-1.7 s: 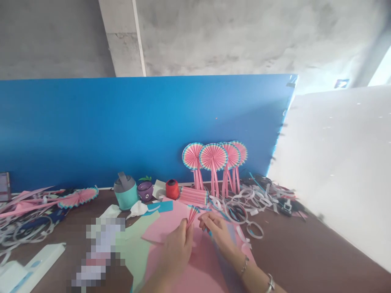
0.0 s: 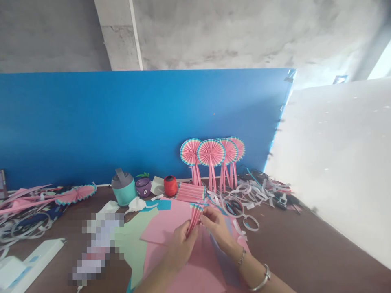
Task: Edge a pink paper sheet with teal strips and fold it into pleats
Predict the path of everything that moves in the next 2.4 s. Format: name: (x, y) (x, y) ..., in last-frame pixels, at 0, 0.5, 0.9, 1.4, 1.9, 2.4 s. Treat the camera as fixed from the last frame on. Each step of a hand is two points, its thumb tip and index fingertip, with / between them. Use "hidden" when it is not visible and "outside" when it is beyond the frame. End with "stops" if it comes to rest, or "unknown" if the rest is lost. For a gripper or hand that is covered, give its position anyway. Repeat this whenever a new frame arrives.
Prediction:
right hand: (198, 216)/(199, 218) (198, 215)/(200, 220) (199, 216)/(201, 221) (199, 216)/(200, 220) (201, 214)/(205, 222) (203, 215)/(207, 222)

